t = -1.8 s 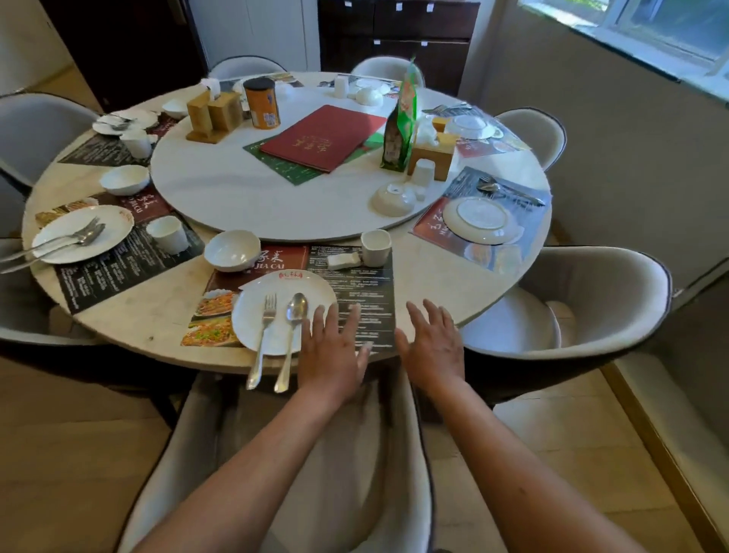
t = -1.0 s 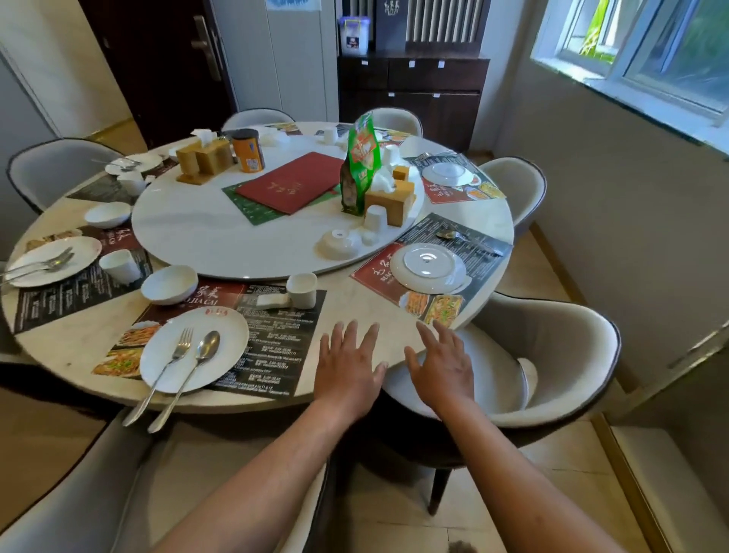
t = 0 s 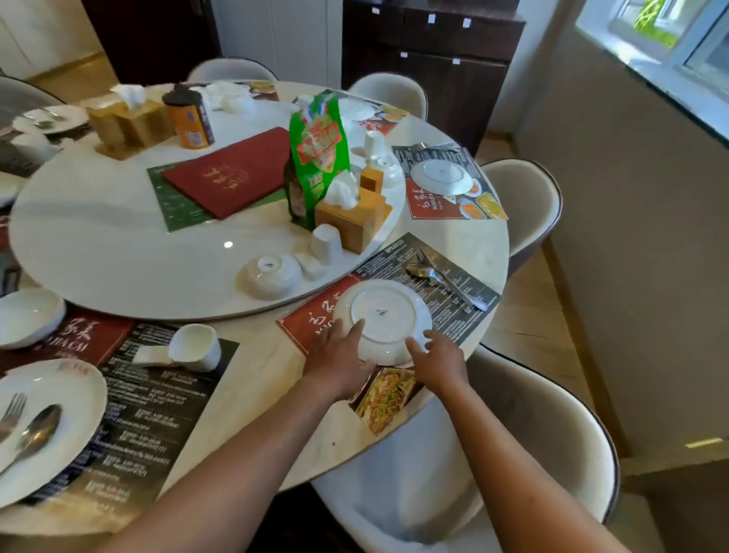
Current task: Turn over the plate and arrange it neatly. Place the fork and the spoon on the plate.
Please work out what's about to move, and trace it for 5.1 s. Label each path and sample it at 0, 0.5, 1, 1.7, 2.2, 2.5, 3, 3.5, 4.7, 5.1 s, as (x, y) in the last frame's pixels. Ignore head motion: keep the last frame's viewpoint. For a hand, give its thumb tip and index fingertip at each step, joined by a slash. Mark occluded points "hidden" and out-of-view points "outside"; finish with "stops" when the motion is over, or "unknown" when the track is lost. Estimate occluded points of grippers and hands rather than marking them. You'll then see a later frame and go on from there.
white plate with red logo: (383, 320) (384, 319) (393, 309) (401, 306) (405, 323) (402, 323) (405, 321) (410, 315) stops
left hand: (375, 357)/(359, 315) (383, 364)/(361, 312) (374, 348)/(369, 306) (354, 292)/(363, 304) (357, 328)/(360, 322) (356, 326)/(355, 317) (356, 329)/(348, 298) (361, 327)/(354, 300) (362, 329)/(359, 312) (362, 326)/(363, 314)
right hand: (407, 337)/(426, 332) (403, 311)/(427, 330) (409, 306)/(423, 300) (404, 335)/(390, 317) (429, 343)/(448, 323) (450, 337)/(450, 327) (453, 331)/(451, 320) (459, 328)/(457, 326) (460, 279)/(459, 284) (451, 283)/(447, 281)

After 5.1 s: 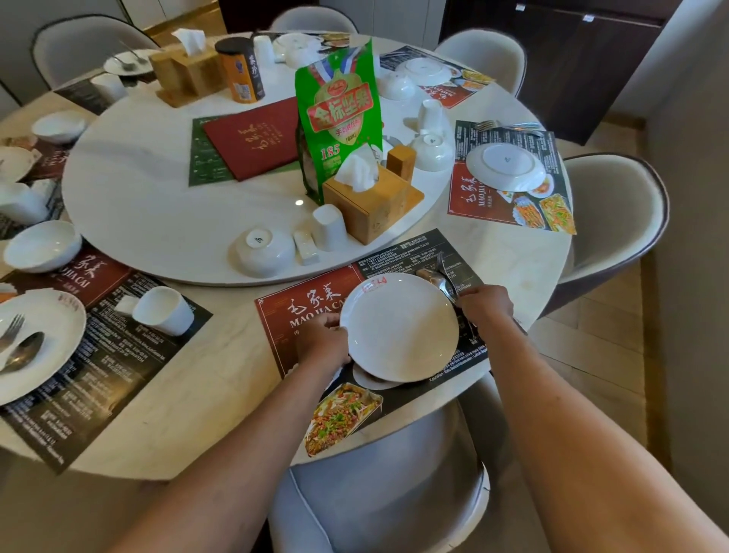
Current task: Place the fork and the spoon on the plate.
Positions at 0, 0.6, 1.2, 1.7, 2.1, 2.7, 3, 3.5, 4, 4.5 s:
metal fork: (449, 283) (441, 277) (394, 343) (398, 347) (407, 363) stops
metal spoon: (436, 282) (436, 282) (436, 282) (436, 282) (443, 292) (466, 288) (445, 316) (420, 334) (419, 337) (430, 352)
left hand: (338, 329)/(342, 316) (337, 329)/(340, 320) (339, 355)/(342, 339) (341, 354)/(343, 337) (365, 343)/(345, 308) (380, 350)/(359, 306) (390, 379)/(354, 323) (388, 377)/(355, 321) (384, 371)/(352, 320) (315, 332)/(287, 286)
right hand: (462, 302)/(460, 298) (464, 299)/(457, 290) (407, 358)/(405, 344) (411, 363)/(407, 347) (463, 322)/(457, 301) (489, 324)/(481, 297) (467, 343)/(451, 330) (443, 360)/(435, 341) (431, 360)/(436, 341) (333, 335)/(352, 298)

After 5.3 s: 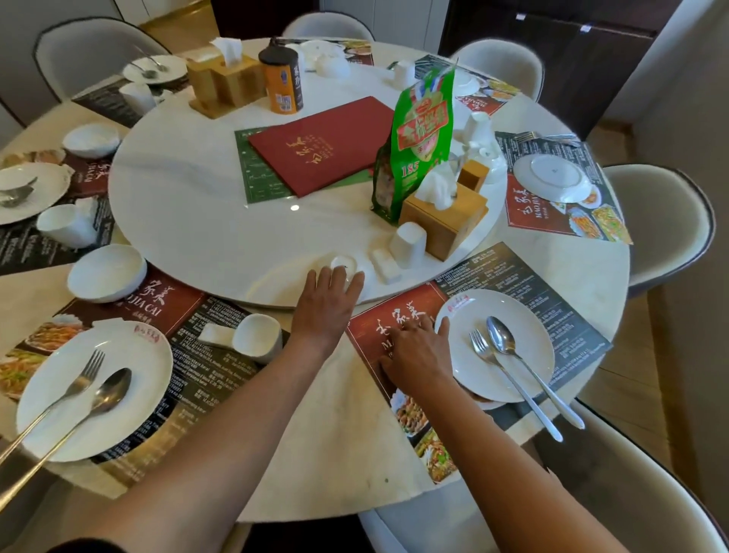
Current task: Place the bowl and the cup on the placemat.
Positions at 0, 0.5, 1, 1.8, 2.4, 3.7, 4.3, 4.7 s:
small white bowl: (341, 269) (342, 290) (379, 336) (384, 339) (391, 342) stops
small white rectangular rest: (385, 265) (385, 265) (385, 265) (385, 265) (385, 265) (402, 272) (498, 304) (525, 294)
left hand: (333, 304)/(353, 275) (342, 305)/(354, 281) (350, 331)/(351, 314) (351, 346)/(347, 323) (353, 321)/(345, 311) (384, 294)/(372, 275) (494, 338)/(471, 305) (510, 338)/(486, 309)
right hand: (378, 351)/(390, 332) (390, 362)/(393, 342) (424, 379)/(441, 336) (418, 404)/(422, 374) (418, 385)/(421, 367) (409, 292)/(418, 279) (524, 333)/(523, 320) (556, 320)/(543, 301)

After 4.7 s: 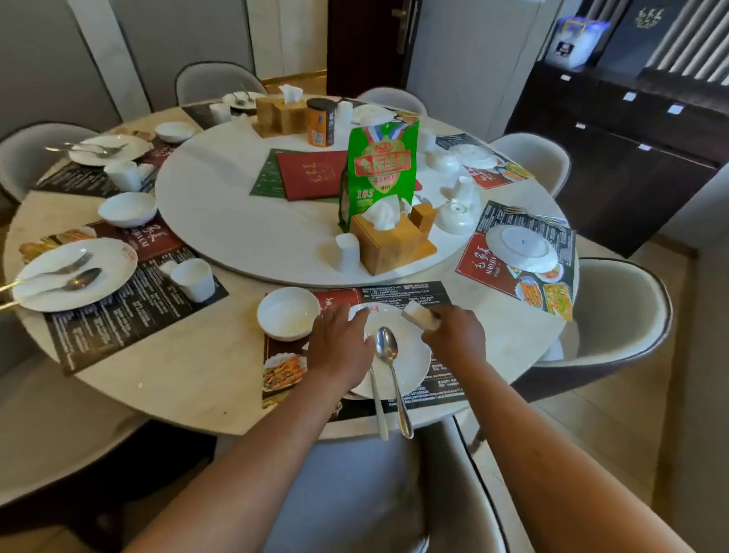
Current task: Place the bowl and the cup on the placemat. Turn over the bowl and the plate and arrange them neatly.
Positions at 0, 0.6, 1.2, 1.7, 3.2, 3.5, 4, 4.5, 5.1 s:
small white rectangular rest: (420, 315) (419, 298) (412, 296) stops
small white cup: (346, 252) (346, 252) (346, 252) (346, 252) (411, 259) (457, 278) (449, 283) stops
left hand: (372, 332)/(366, 305) (409, 333)/(394, 313) (399, 325)/(382, 306) (383, 318)/(362, 299) (404, 303)/(380, 281) (423, 307)/(401, 282) (421, 309)/(401, 284) (424, 306)/(404, 280) (491, 302)/(470, 274)
right hand: (427, 337)/(425, 320) (438, 305)/(426, 295) (431, 300)/(414, 287) (412, 292)/(399, 275) (415, 277)/(413, 244) (451, 289)/(461, 263) (447, 297)/(451, 271) (447, 299)/(447, 264) (511, 296)/(509, 271)

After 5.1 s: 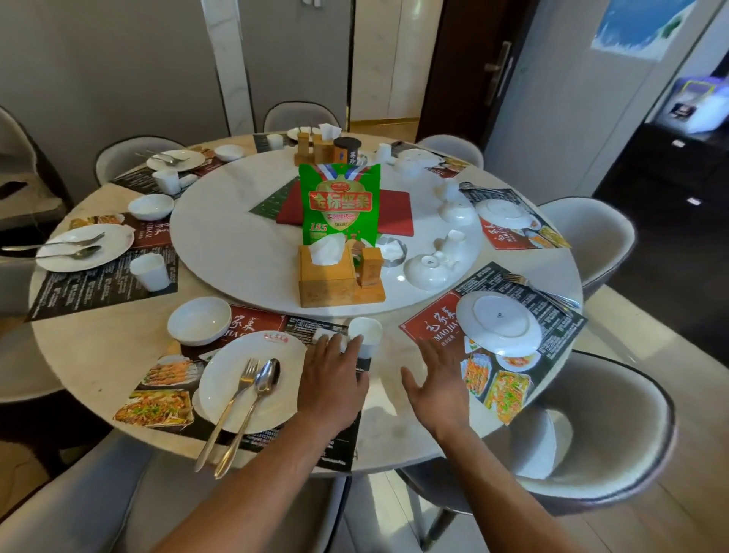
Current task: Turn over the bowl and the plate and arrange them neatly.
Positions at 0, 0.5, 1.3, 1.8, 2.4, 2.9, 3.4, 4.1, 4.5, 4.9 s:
small white bowl: (426, 270) (426, 270) (426, 270) (430, 267) (439, 282) (430, 323) (423, 323) (437, 317) stops
left hand: (367, 365)/(358, 328) (456, 351)/(446, 318) (449, 303)/(449, 275) (434, 287)/(440, 265) (435, 283)/(437, 265) (422, 326)/(408, 315) (413, 325)/(399, 313) (439, 322)/(417, 305) (505, 346)/(502, 316) (525, 354)/(504, 316)
right hand: (403, 366)/(418, 339) (481, 362)/(493, 330) (475, 339)/(475, 301) (456, 321)/(459, 290) (457, 320)/(463, 293) (480, 345)/(489, 320) (489, 346)/(491, 314) (489, 346)/(491, 313) (522, 339)/(521, 318) (532, 334)/(537, 319)

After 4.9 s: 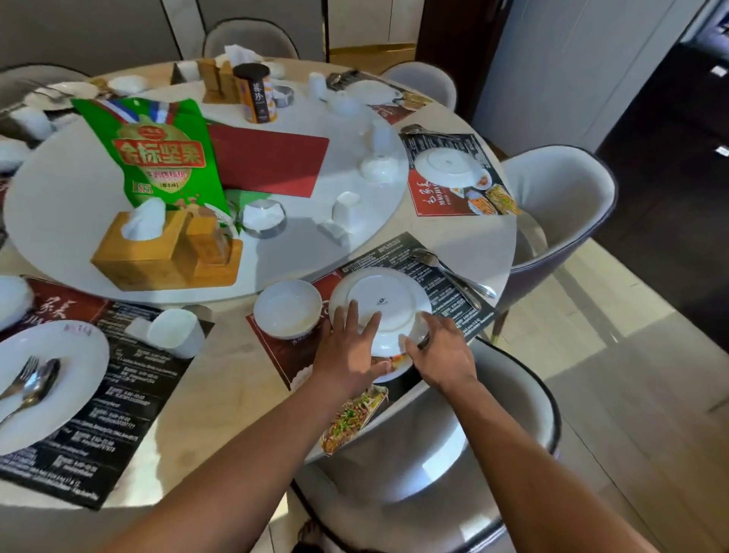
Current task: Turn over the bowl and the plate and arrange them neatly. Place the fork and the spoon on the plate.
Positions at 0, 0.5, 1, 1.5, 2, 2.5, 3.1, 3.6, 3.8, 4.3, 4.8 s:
white plate with red logo: (380, 310) (381, 311) (384, 311) (402, 282) (402, 331) (399, 332) (398, 327) (400, 322) (400, 322) (400, 319) (406, 318)
left hand: (390, 360)/(376, 310) (407, 359)/(381, 306) (390, 377)/(377, 330) (377, 278)/(374, 279) (365, 326)/(360, 329) (355, 336)/(358, 322) (357, 357)/(350, 353) (362, 353)/(358, 341) (359, 358)/(360, 345) (361, 348)/(349, 347) (406, 334)/(377, 315)
right hand: (403, 336)/(424, 314) (406, 299)/(421, 304) (411, 302)/(418, 308) (448, 255)/(439, 284) (448, 316)/(441, 308) (450, 325)/(440, 313) (443, 312)/(430, 301) (448, 320)/(437, 306) (447, 321)/(434, 302) (444, 314)/(433, 300) (464, 277)/(460, 270)

